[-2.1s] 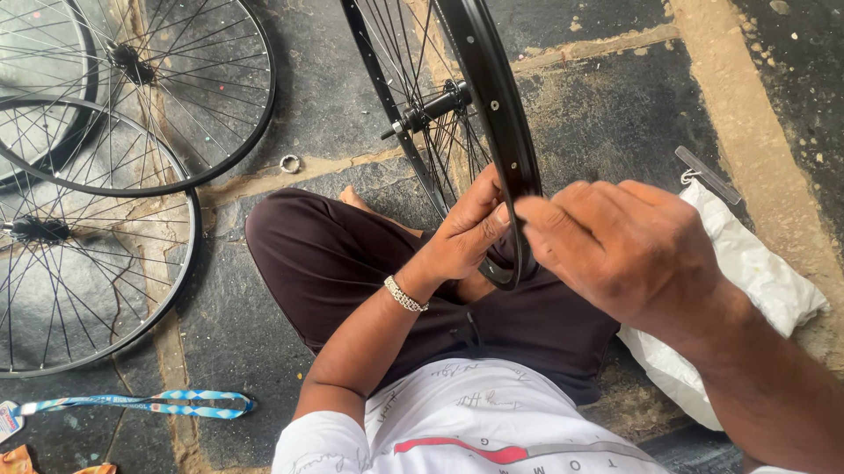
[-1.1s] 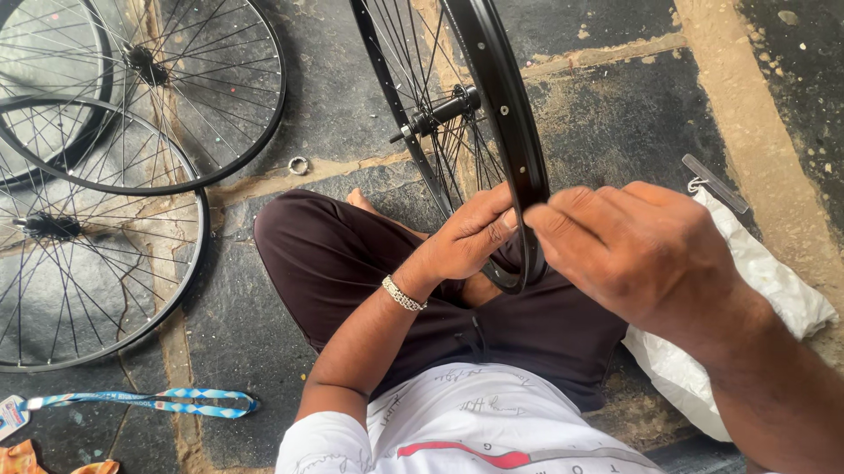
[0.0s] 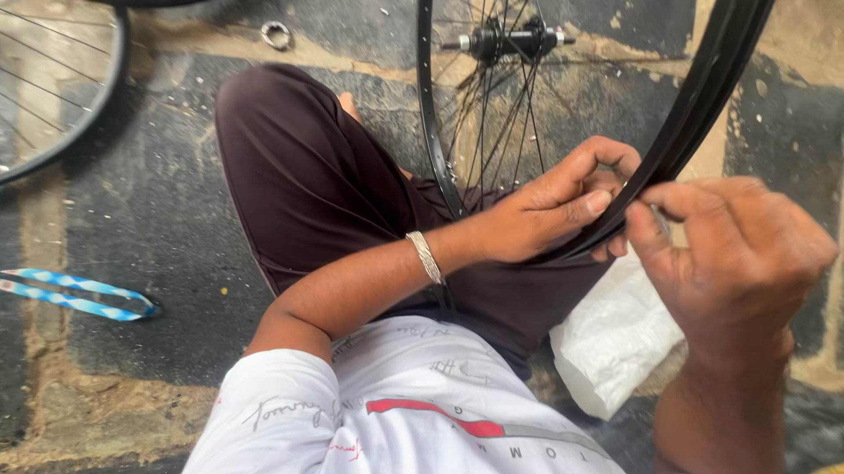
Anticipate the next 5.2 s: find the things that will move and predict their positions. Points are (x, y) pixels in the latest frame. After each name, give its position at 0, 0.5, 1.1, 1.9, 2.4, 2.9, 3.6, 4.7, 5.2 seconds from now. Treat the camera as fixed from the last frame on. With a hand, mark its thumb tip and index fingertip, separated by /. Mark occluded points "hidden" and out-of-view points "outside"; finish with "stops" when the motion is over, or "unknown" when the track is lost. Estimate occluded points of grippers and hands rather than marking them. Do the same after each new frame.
black bicycle wheel, partly laced: (514, 41) (514, 60) (497, 69) (510, 49) (534, 55) (513, 49) (518, 65) (504, 61) (513, 58)
left hand: (602, 201)/(636, 171) (614, 203)/(626, 136) (610, 213)/(621, 137) (531, 113)/(524, 89) (464, 104)/(452, 104) (413, 96)/(435, 85) (469, 113)/(455, 135) (459, 128)/(456, 138) (473, 126)/(474, 135)
right hand: (636, 204)/(667, 208) (658, 200)/(675, 198) (658, 206)/(684, 193) (508, 232)/(523, 208) (503, 232)/(516, 209) (484, 258)/(505, 227) (494, 127)/(488, 102) (473, 103)/(476, 74) (498, 112)/(494, 106)

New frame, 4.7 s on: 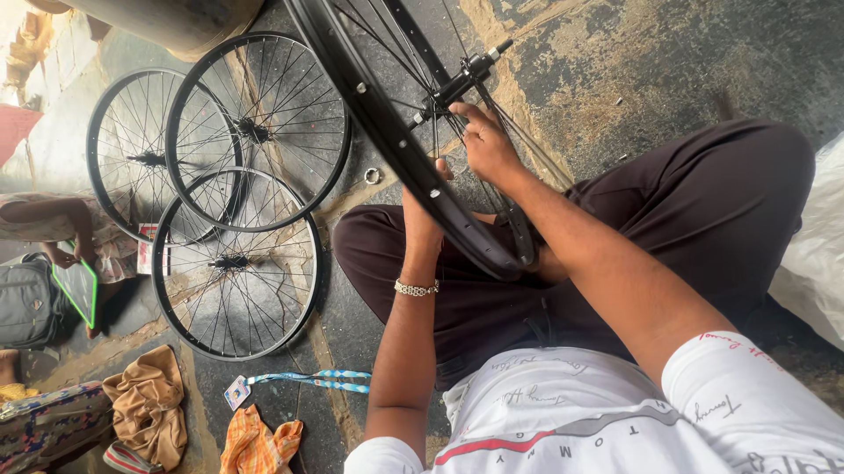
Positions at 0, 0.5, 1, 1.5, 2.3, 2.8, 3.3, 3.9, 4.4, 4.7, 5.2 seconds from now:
black bicycle wheel, partly laced: (455, 87) (451, 86) (430, 91) (428, 96) (443, 79) (442, 64) (439, 64) (434, 52) (392, 81) (388, 91) (375, 124)
left hand: (441, 167)/(447, 174) (452, 158)/(454, 165) (463, 149)/(472, 151) (462, 142)/(483, 161) (434, 167)/(443, 152) (390, 223)/(390, 206) (381, 243)/(386, 231) (403, 192)/(400, 193) (411, 194)/(406, 172) (409, 218)/(404, 188) (429, 195)/(419, 164)
right hand: (464, 127)/(452, 106) (473, 128)/(475, 121) (478, 171)/(471, 149) (486, 255)/(488, 222) (468, 243)/(481, 202) (586, 116)/(588, 106) (600, 112)/(600, 108) (624, 162)/(618, 159) (611, 159)/(614, 156) (630, 85)/(633, 85) (601, 168)/(592, 162)

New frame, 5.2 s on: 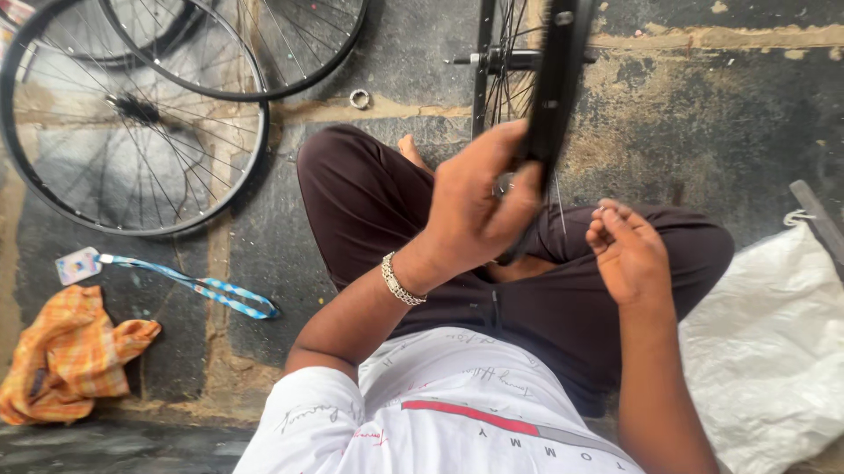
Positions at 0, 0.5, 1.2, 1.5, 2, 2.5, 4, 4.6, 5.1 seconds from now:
black bicycle wheel, partly laced: (521, 59) (500, 72) (486, 76) (479, 78) (472, 81) (510, 66) (558, 78) stops
small silver spoke nipple: hidden (609, 215) (551, 179) (563, 185) hidden hidden hidden hidden hidden
left hand: (529, 168)/(542, 130) (534, 199)/(541, 136) (541, 210)/(550, 140) (534, 211)/(551, 136) (533, 209)/(548, 138) (537, 177)/(560, 152) (573, 205)/(615, 182) (576, 198)/(608, 199) (580, 203)/(622, 186)
right hand: (612, 216)/(606, 207) (620, 222)/(611, 215) (559, 187)/(574, 182) (561, 191)/(583, 191) (536, 189)/(547, 182) (539, 187)/(561, 183) (591, 231)/(612, 217) (596, 224)/(617, 221) (596, 226)/(613, 217)

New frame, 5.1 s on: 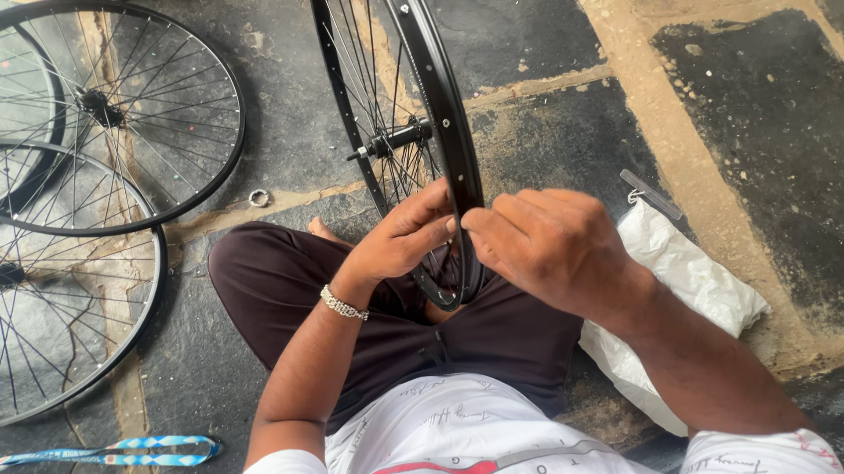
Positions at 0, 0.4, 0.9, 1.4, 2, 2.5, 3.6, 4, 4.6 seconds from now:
black bicycle wheel, partly laced: (401, 137) (399, 139) (392, 144) (389, 145) (392, 142) (392, 144) (389, 145) (378, 149) (373, 150)
left hand: (455, 221)/(478, 199) (451, 218)/(474, 200) (448, 224)/(467, 201) (450, 218)/(475, 202) (450, 223)/(467, 205) (452, 218)/(471, 205) (455, 242)/(460, 210) (453, 250)/(438, 226) (466, 255)/(467, 241)
right hand: (470, 230)/(477, 217) (465, 231)/(480, 218) (460, 236)/(471, 221) (459, 233)/(465, 218) (459, 229)/(470, 215) (470, 267)/(492, 251) (510, 380)/(498, 383) (520, 276)/(509, 279) (506, 231)/(499, 239)

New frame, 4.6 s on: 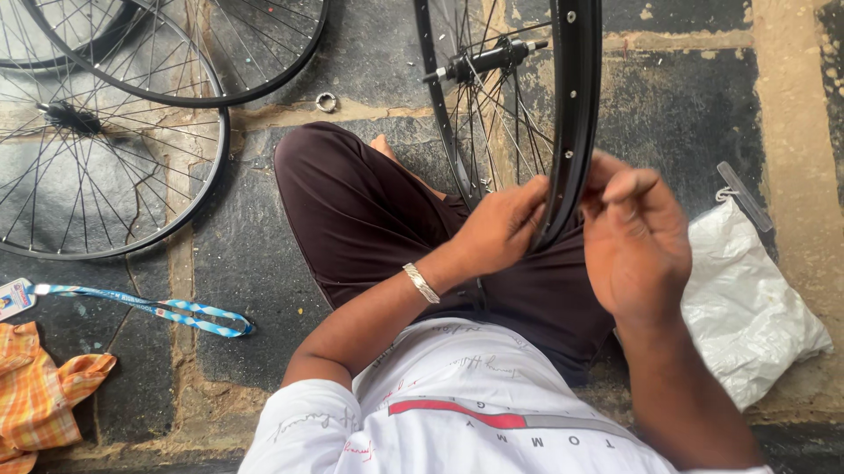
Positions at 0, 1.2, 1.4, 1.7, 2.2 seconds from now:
black bicycle wheel, partly laced: (488, 61) (537, 67) stops
left hand: (549, 212)/(556, 198) (568, 199)/(579, 200) (565, 201)/(577, 204) (565, 202)/(577, 206) (569, 209)/(583, 202)
right hand: (621, 201)/(608, 208) (596, 232)/(612, 226) (586, 235)/(606, 227) (579, 232)/(601, 225) (587, 232)/(599, 225)

